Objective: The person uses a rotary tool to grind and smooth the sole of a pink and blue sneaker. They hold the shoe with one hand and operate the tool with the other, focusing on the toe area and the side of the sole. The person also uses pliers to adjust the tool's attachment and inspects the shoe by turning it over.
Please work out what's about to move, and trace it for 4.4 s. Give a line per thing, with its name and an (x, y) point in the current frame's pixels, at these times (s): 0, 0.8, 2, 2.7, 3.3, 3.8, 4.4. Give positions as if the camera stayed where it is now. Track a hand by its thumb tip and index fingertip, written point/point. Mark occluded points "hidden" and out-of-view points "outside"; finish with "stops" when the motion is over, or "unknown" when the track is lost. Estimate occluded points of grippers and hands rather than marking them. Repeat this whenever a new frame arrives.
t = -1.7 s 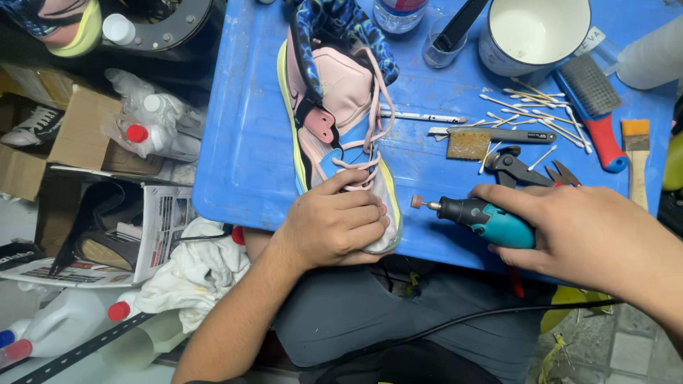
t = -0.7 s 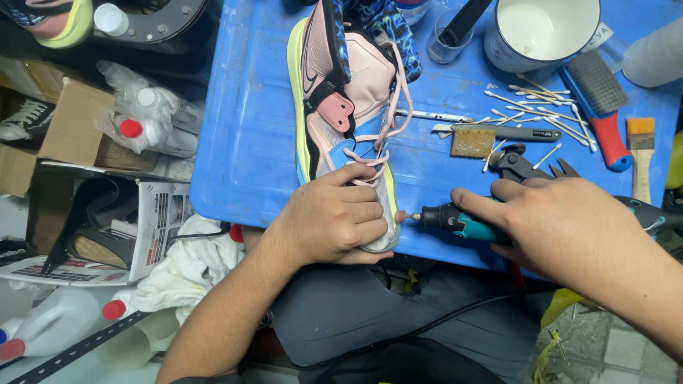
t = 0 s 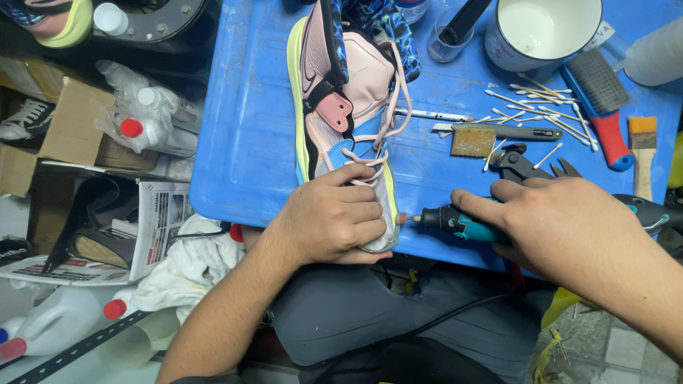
pink and blue sneaker: (346, 123) (346, 121) (356, 113) (351, 115) (349, 123) (326, 131) (326, 131)
teal and black rotary tool: (507, 224) (506, 230) (509, 205) (503, 211) (514, 240) (518, 229) (468, 198)
left hand: (389, 253)/(372, 230) (387, 251)/(370, 228) (393, 248)/(376, 225) (392, 248)/(377, 226) (376, 255)/(364, 228) (469, 310)/(448, 284) (464, 282)/(451, 244)
right hand: (507, 253)/(458, 194) (504, 258)/(456, 199) (508, 235)/(457, 181) (511, 234)/(450, 190) (510, 268)/(464, 204) (504, 222)/(492, 187) (474, 183)/(449, 148)

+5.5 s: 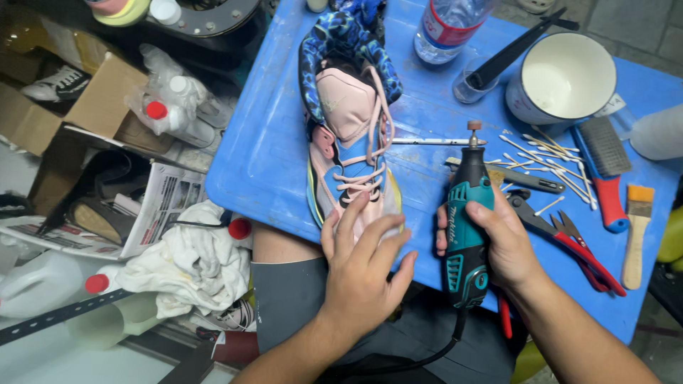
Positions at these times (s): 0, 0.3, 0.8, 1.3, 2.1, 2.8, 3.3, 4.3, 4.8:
pink and blue sneaker: (350, 144) (350, 144) (350, 144) (350, 144) (350, 144) (350, 144) (350, 144) (350, 144) (334, 166)
teal and black rotary tool: (468, 226) (472, 231) (483, 236) (535, 245) (158, 198) (124, 236) (95, 275) (115, 240) (115, 240)
left hand: (412, 259)/(407, 246) (455, 317)/(444, 305) (478, 314)/(451, 286) (485, 294)/(456, 241) (195, 220)/(146, 164) (144, 247)/(122, 228) (112, 293)/(87, 279) (334, 269)/(344, 281) (395, 266)/(407, 260)
right hand: (472, 205)/(452, 182) (473, 206)/(453, 184) (476, 205)/(458, 194) (517, 235)/(468, 202) (554, 230)/(540, 214) (494, 185)/(488, 181) (464, 230)/(458, 220) (412, 253)/(408, 242) (408, 258)/(397, 256)

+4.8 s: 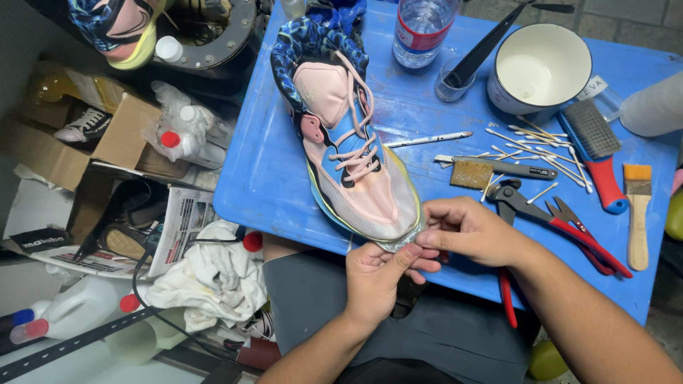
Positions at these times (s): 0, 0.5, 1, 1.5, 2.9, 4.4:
pink and blue sneaker: (341, 137) (354, 131) (353, 132) (345, 149) (339, 205) (355, 193)
left hand: (412, 246)/(424, 241) (422, 240)/(435, 232) (421, 241)/(433, 234) (409, 251)/(429, 257) (376, 232)/(374, 185) (404, 182)/(407, 183)
right hand: (425, 239)/(414, 239) (439, 220)/(438, 234) (443, 215)/(442, 237) (427, 226)/(413, 192) (452, 240)/(438, 212) (428, 200)/(424, 200)

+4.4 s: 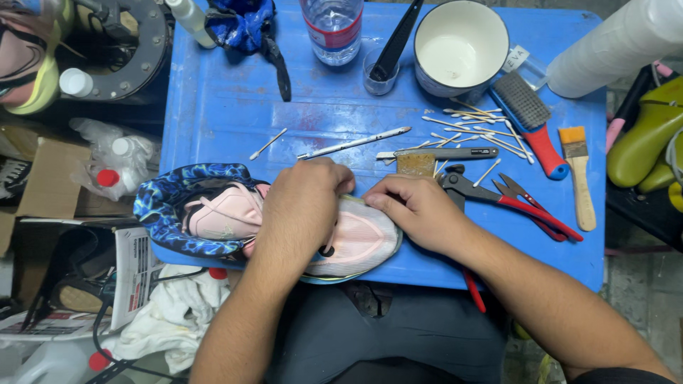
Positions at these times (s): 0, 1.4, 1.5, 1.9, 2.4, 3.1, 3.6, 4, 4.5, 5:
pink and blue sneaker: (267, 226) (275, 258) (290, 261) (313, 258) (317, 260) (313, 263) (317, 257) (317, 245) (319, 237) (332, 226)
left hand: (342, 187)/(347, 186) (357, 306)/(366, 305) (372, 307)/(384, 314) (403, 310)/(410, 313) (404, 310)/(418, 309) (403, 311)/(415, 308) (405, 305)/(416, 307) (408, 306)/(417, 296) (420, 302)/(421, 276) (413, 316)/(408, 257)
right hand: (372, 199)/(369, 199) (359, 223)/(337, 229) (361, 224)/(335, 230) (366, 224)/(331, 226) (374, 235)/(340, 229) (373, 245)/(339, 241) (376, 246)/(339, 230) (381, 220)/(366, 217) (382, 214)/(374, 213) (386, 211)/(379, 210)

